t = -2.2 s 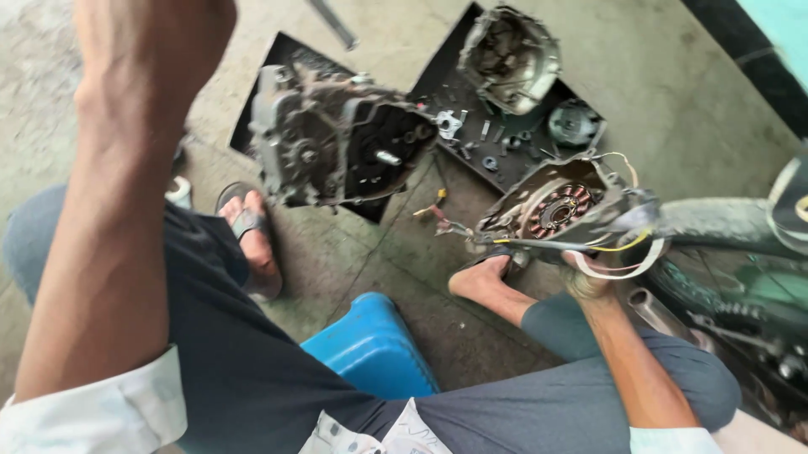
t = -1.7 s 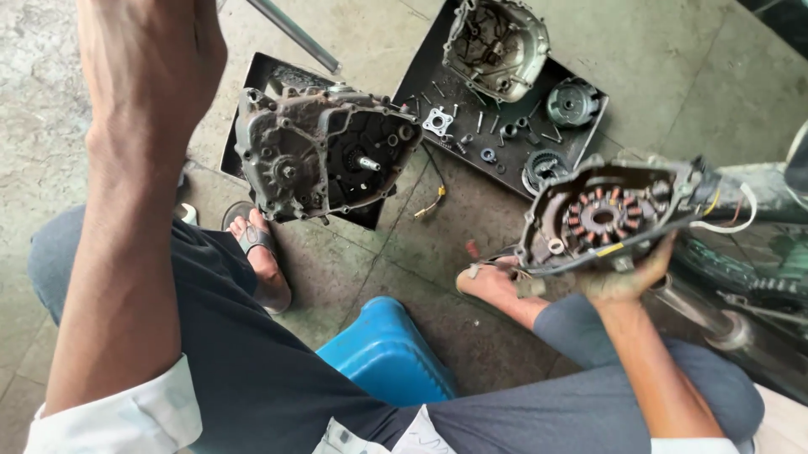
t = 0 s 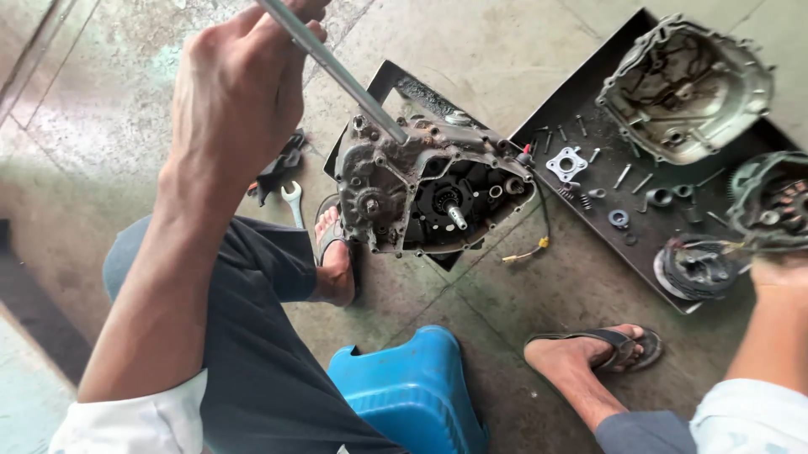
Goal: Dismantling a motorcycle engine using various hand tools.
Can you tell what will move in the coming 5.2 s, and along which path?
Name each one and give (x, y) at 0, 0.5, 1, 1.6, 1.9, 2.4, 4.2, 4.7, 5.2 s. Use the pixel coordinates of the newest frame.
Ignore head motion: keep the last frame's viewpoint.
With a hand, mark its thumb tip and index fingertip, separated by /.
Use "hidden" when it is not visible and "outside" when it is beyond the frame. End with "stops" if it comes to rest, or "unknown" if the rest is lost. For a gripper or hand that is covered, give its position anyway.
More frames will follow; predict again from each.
engine side cover with stator coil: hidden hidden (684, 199) (700, 210) stops
steel T-handle socket wrench: (331, 66) (315, 84) (399, 97) (416, 109) (393, 91) (429, 114) hidden hidden (166, 336)
steel T-handle socket wrench: hidden hidden hidden hidden hidden hidden hidden (446, 317) (494, 350)
left hand: (301, 30)/(315, 16) (275, 46)/(305, 40) (283, 77)/(304, 71) (318, 136)/(328, 100) (298, 115)/(305, 78) (333, 181)/(342, 148) unknown

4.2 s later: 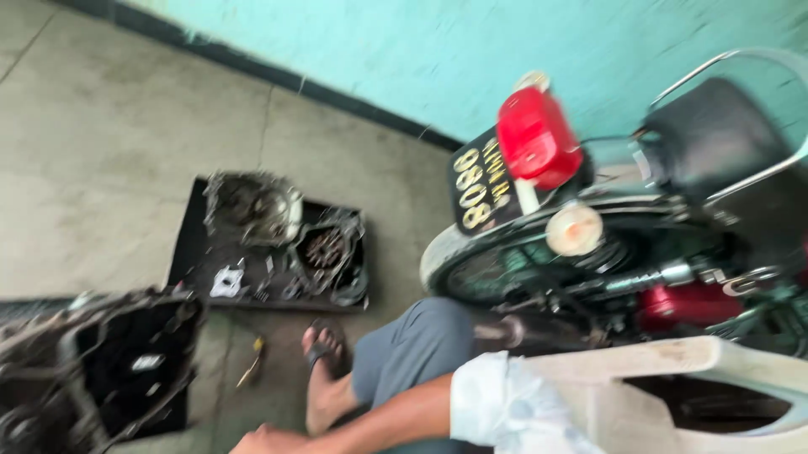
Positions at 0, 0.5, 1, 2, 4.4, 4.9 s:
steel T-handle socket wrench: hidden outside (261, 446) (255, 452) hidden hidden

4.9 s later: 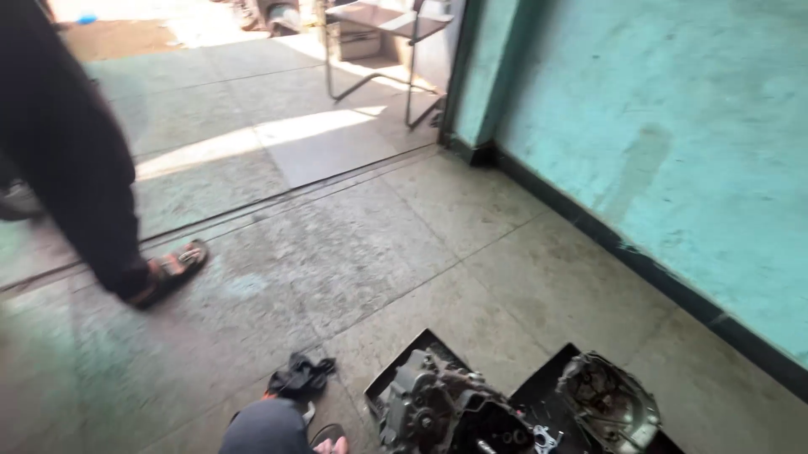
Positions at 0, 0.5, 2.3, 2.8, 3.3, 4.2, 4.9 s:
steel T-handle socket wrench: hidden outside (490, 386) (496, 359) (495, 357) (514, 374) (540, 386)

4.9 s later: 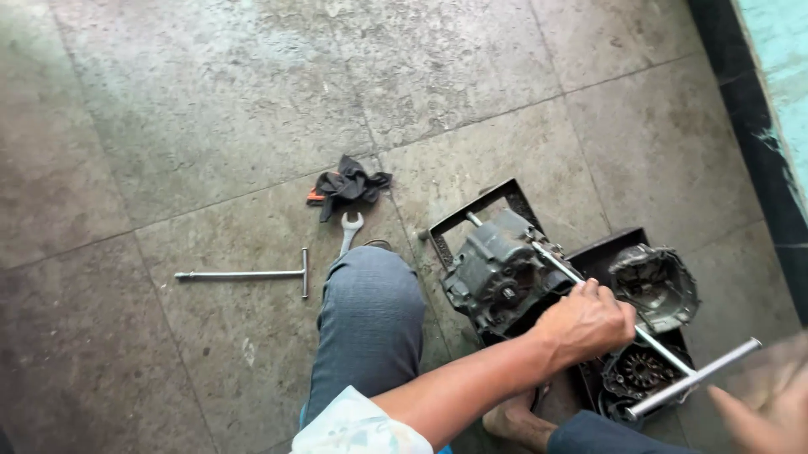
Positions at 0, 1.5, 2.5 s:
steel T-handle socket wrench: (635, 328) (579, 289) (600, 307)
left hand: (610, 319)/(597, 310) (720, 315)/(711, 336) (714, 402)/(713, 353)
right hand: (661, 353)/(659, 332) (623, 349)/(619, 359) (642, 379)/(642, 362)

